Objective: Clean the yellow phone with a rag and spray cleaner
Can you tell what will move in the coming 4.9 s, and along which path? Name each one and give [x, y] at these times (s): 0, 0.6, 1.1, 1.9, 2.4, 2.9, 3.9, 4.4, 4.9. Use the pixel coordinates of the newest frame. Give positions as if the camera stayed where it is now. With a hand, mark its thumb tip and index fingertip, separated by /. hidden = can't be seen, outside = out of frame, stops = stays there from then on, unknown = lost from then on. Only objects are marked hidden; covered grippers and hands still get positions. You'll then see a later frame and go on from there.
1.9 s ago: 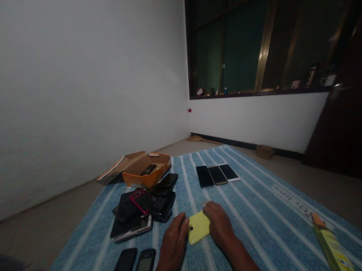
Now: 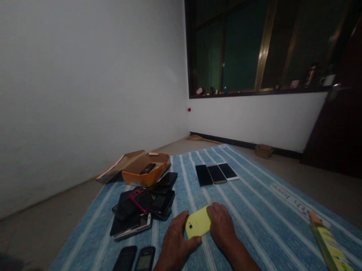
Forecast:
small white rag: [211, 205] [214, 207] [211, 206] [201, 208] [192, 212] hidden hidden hidden hidden
left hand: [196, 238]/[189, 213] [192, 242]/[190, 214] [191, 239]/[188, 212] [190, 238]/[187, 212] [190, 236]/[188, 211] [190, 235]/[187, 210] [185, 236]/[185, 210] [186, 234]/[185, 212] [194, 234]/[188, 213]
right hand: [214, 214]/[207, 215] [216, 218]/[209, 214] [214, 218]/[207, 214] [202, 223]/[195, 219] [189, 233]/[181, 225] [182, 231]/[177, 225] [181, 232]/[176, 228] [183, 230]/[178, 228] [186, 225]/[183, 225]

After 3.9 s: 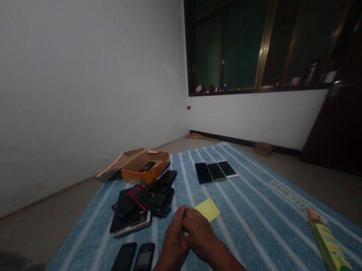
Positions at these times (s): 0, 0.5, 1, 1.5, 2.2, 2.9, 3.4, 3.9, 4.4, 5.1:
small white rag: hidden hidden hidden [198, 204] hidden hidden [187, 213] [199, 207] [209, 201] [216, 210]
left hand: [185, 233]/[184, 208] [185, 231]/[184, 209] [193, 231]/[187, 211] [191, 234]/[188, 211] [191, 233]/[187, 211] [185, 233]/[185, 210] [190, 233]/[186, 211] stops
right hand: [181, 229]/[175, 225] [183, 227]/[178, 225] [185, 222]/[182, 222] [203, 211]/[195, 214] [200, 217]/[194, 216] [181, 231]/[174, 227] [187, 223]/[182, 224] [205, 210]/[196, 209] [211, 212]/[205, 211] [220, 228]/[209, 216]

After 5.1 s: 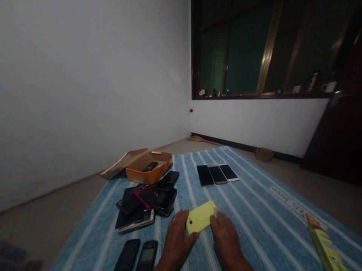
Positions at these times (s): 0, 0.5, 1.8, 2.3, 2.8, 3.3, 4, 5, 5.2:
small white rag: [217, 212] hidden [208, 218] [216, 211] [204, 218] [215, 215] [205, 215] hidden hidden
left hand: [192, 234]/[188, 213] [191, 235]/[188, 213] [191, 234]/[189, 212] [192, 236]/[189, 213] [192, 233]/[188, 213] [188, 237]/[184, 215] [184, 230]/[184, 214] [183, 223]/[186, 215] [183, 225]/[186, 215]
right hand: [221, 230]/[210, 217] [209, 209]/[202, 208] [207, 235]/[198, 225] [222, 228]/[210, 216] [206, 236]/[196, 228] [223, 223]/[212, 216] [207, 225]/[200, 224] [185, 238]/[175, 227] [186, 235]/[176, 225]

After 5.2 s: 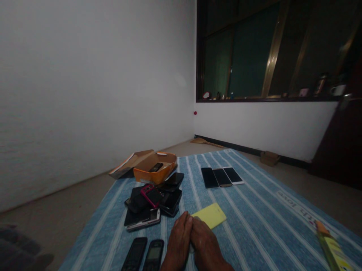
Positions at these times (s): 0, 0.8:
right hand: [191, 235]/[181, 225] [194, 228]/[186, 219]

